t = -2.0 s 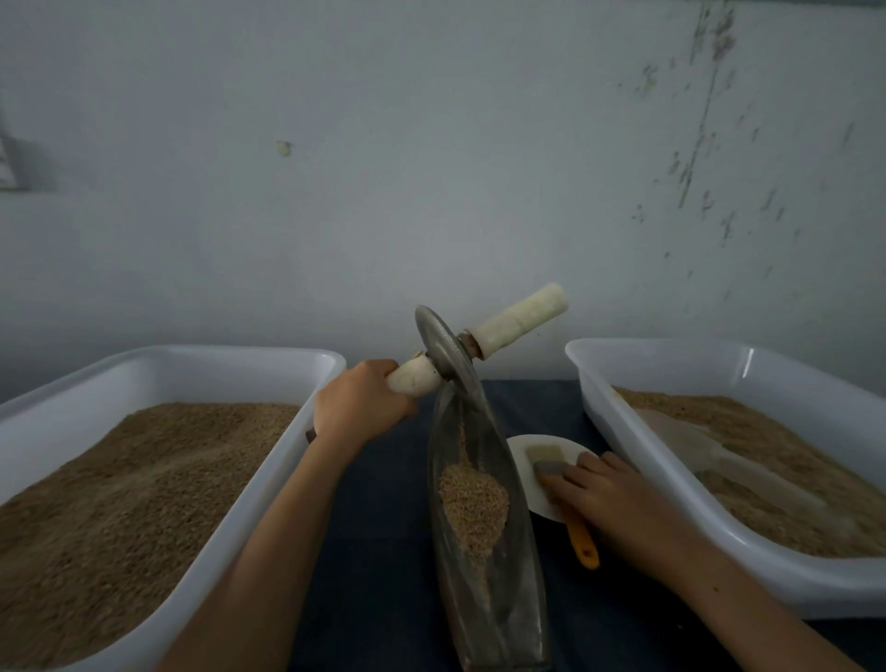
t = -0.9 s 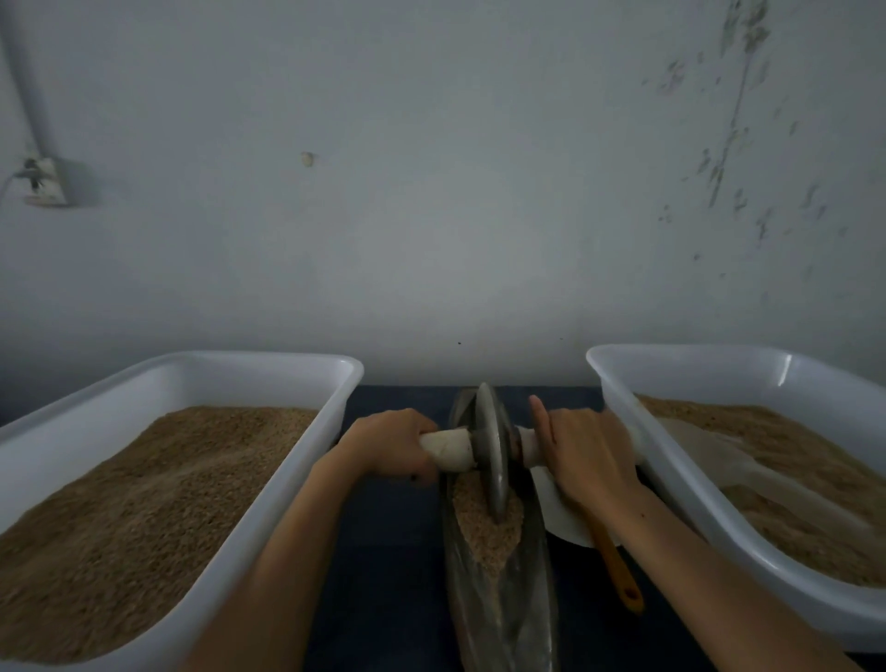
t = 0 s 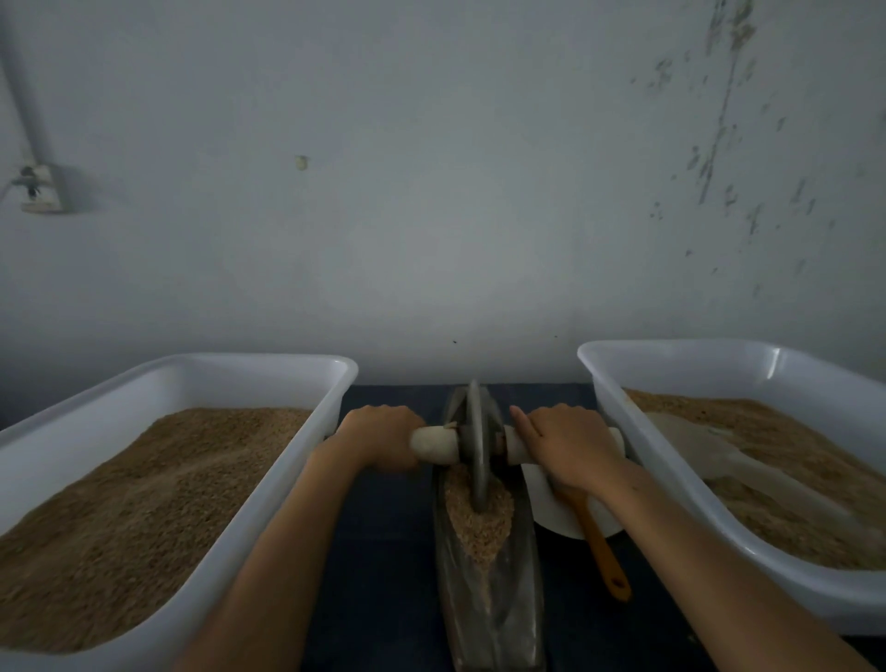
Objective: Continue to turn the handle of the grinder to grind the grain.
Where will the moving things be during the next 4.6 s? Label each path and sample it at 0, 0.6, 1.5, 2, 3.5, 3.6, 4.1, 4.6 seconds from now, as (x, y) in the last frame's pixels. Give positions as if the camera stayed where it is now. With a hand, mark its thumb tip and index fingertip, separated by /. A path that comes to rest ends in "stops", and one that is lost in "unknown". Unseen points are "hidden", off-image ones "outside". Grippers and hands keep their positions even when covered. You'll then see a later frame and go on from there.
metal grinding wheel with white handles: (478, 443) (483, 452) (478, 468) (476, 428) (479, 450) (480, 459) (478, 441) (478, 446)
left hand: (419, 468)/(420, 449) (423, 466)/(418, 457) (401, 508)/(399, 500) (412, 426)/(413, 413) (400, 466)/(395, 443) (392, 486)/(392, 461) (429, 442)/(429, 430) (425, 454)/(424, 438)
right hand: (510, 406)/(540, 449) (522, 417)/(512, 383) (517, 490)/(519, 471) (543, 438)/(520, 403) (538, 452)/(518, 437) (542, 469)/(523, 455) (535, 433)/(519, 424) (532, 450)/(516, 437)

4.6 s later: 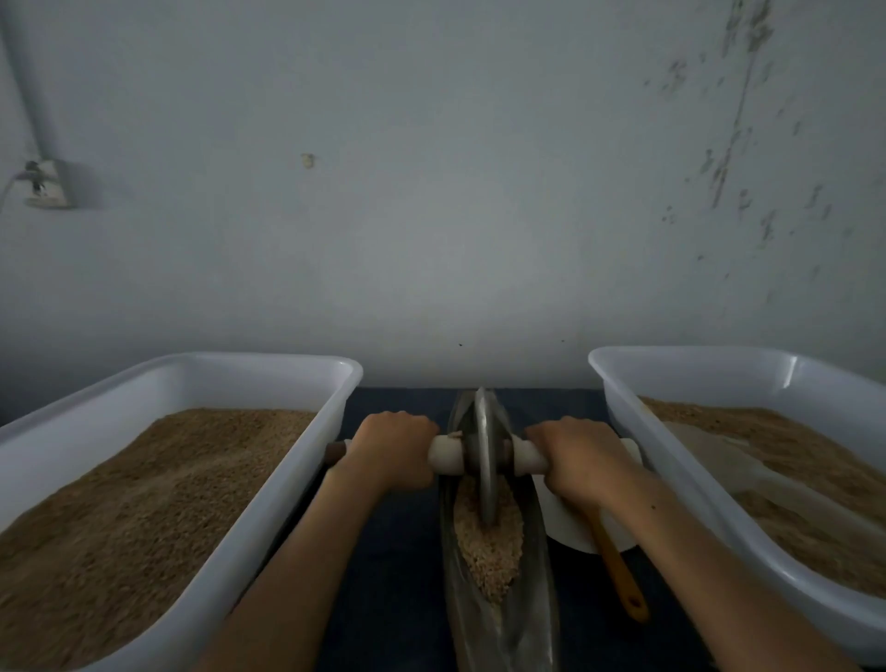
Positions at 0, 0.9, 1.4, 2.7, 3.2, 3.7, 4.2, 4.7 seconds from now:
metal grinding wheel with white handles: (486, 454) (488, 446) (486, 474) (488, 450) (488, 466) stops
left hand: (431, 462)/(429, 445) (439, 445)/(436, 429) (418, 504)/(421, 493) (434, 455)/(433, 438) (427, 489)/(427, 466) (435, 464)/(432, 447) (428, 487)/(428, 463) (429, 481)/(424, 467)
right hand: (542, 460)/(525, 446) (540, 443)/(532, 433) (552, 499)/(543, 485) (545, 449)/(530, 443) (552, 480)/(534, 463) (545, 454)/(530, 448) (550, 465)/(534, 453) (549, 463)/(534, 454)

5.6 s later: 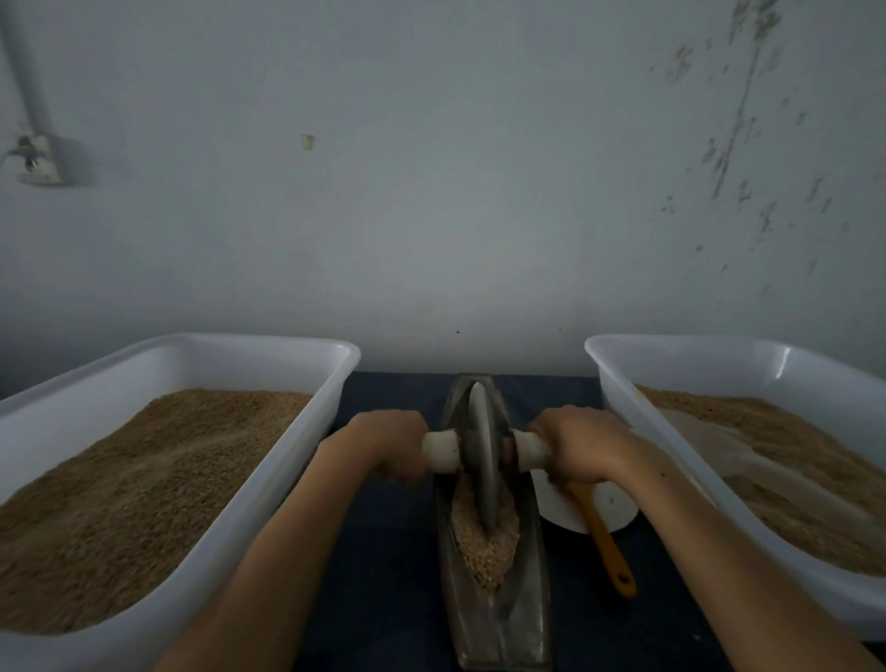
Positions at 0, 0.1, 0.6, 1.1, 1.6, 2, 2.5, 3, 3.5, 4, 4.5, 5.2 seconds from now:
metal grinding wheel with white handles: (483, 452) (481, 440) (483, 439) (480, 443) (481, 438) (484, 455) (485, 430) (484, 455) (485, 428) (485, 460) (484, 427) (487, 456)
left hand: (418, 479)/(416, 466) (424, 460)/(420, 441) (425, 455)/(421, 434) (422, 462)/(416, 450) (423, 457)/(419, 438) (411, 483)/(409, 476) (428, 430)/(427, 416) (411, 483)/(412, 473) (427, 420)/(426, 411) (405, 491)/(406, 484) (423, 420)/(422, 407) (412, 477)/(414, 460)
right hand: (548, 465)/(537, 452) (545, 444)/(529, 434) (545, 442)/(529, 434) (544, 442)/(530, 437) (543, 438)/(530, 431) (552, 462)/(541, 459) (544, 426)/(532, 425) (534, 491)/(530, 461) (522, 426)/(526, 424) (542, 504)/(542, 473) (541, 420)/(530, 423) (538, 494)/(537, 465)

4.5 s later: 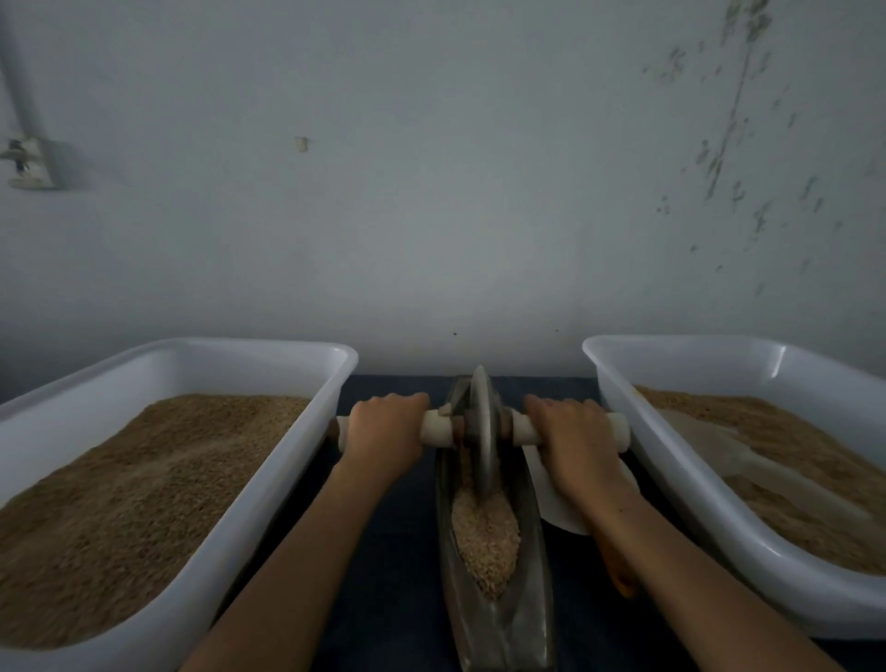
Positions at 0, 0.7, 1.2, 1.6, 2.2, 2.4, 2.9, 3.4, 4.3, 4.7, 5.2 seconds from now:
metal grinding wheel with white handles: (483, 430) (487, 458) (484, 430) (481, 458) (483, 433) (484, 448) (485, 437) (486, 452) (483, 441) (486, 454) (483, 437)
left hand: (422, 423)/(421, 410) (412, 480)/(413, 463) (418, 427)/(420, 412) (398, 495)/(401, 487) (413, 437)/(412, 420) (408, 472)/(406, 445) (425, 447)/(423, 425) (422, 473)/(416, 454) (420, 459)/(414, 435) (416, 478)/(412, 459) (418, 442)/(412, 425)
right hand: (540, 422)/(529, 425) (539, 496)/(536, 467) (529, 427)/(526, 426) (536, 487)/(530, 456) (534, 422)/(526, 425) (530, 463)/(525, 445) (526, 429)/(522, 432) (533, 470)/(529, 451) (536, 444)/(523, 435) (540, 472)/(534, 458) (535, 432)/(522, 425)

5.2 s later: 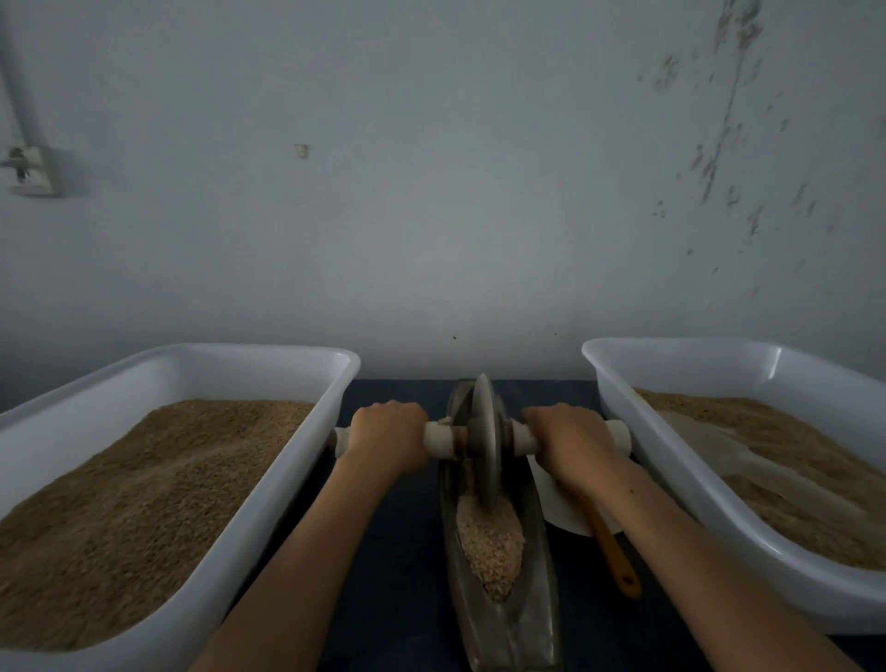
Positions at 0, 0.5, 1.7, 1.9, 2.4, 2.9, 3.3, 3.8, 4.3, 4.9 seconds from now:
metal grinding wheel with white handles: (485, 439) (486, 452) (480, 434) (480, 440) (488, 456) (485, 437) (487, 457) (485, 432) (489, 466) (475, 435)
left hand: (421, 445)/(415, 429) (414, 478)/(412, 458) (420, 442)/(417, 424) (415, 461)/(412, 435) (411, 486)/(407, 475) (419, 455)/(411, 432) (411, 490)/(407, 479) (421, 435)/(416, 419) (409, 502)/(406, 494) (413, 441)/(411, 426)
right hand: (537, 434)/(524, 427) (541, 460)/(529, 445) (533, 421)/(522, 420) (534, 431)/(520, 423) (546, 470)/(536, 462) (536, 431)/(523, 426) (542, 475)/(532, 461) (534, 426)/(522, 419) (553, 496)/(546, 480) (538, 423)/(525, 418)

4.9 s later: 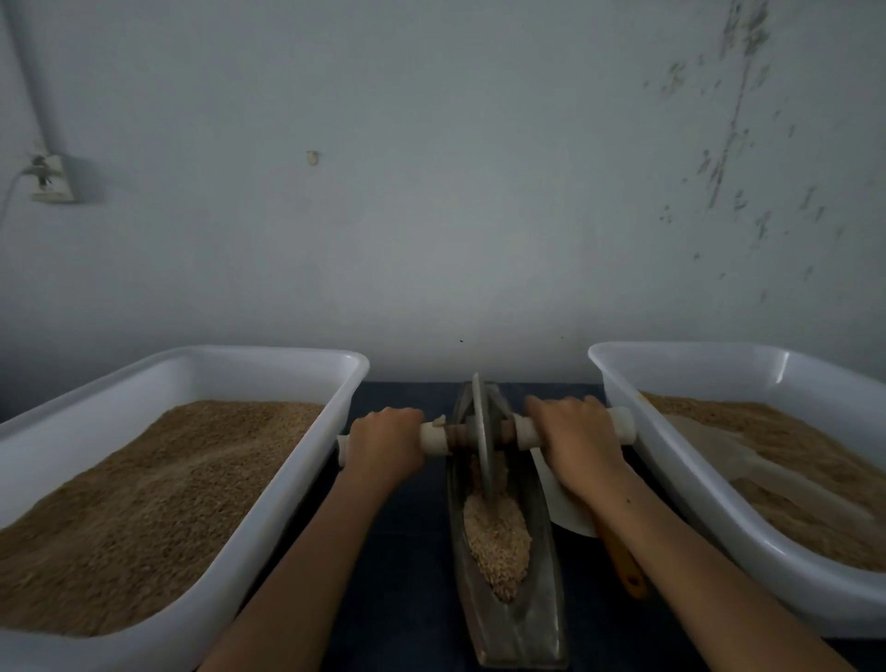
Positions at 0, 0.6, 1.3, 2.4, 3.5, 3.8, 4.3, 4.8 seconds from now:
metal grinding wheel with white handles: (482, 436) (492, 451) (493, 462) (499, 465) (491, 460) (485, 430) (489, 455) (495, 431)
left hand: (421, 442)/(419, 428) (420, 481)/(413, 462) (411, 496)/(407, 491) (412, 501)/(412, 493) (410, 490)/(406, 480) (422, 428)/(420, 418) (407, 488)/(402, 476) (422, 427)/(419, 414)
right hand: (544, 425)/(531, 420) (553, 451)/(538, 445) (556, 479)/(547, 460) (563, 490)/(557, 477) (556, 483)/(551, 463) (557, 431)/(545, 430) (562, 456)/(546, 448) (554, 431)/(547, 432)

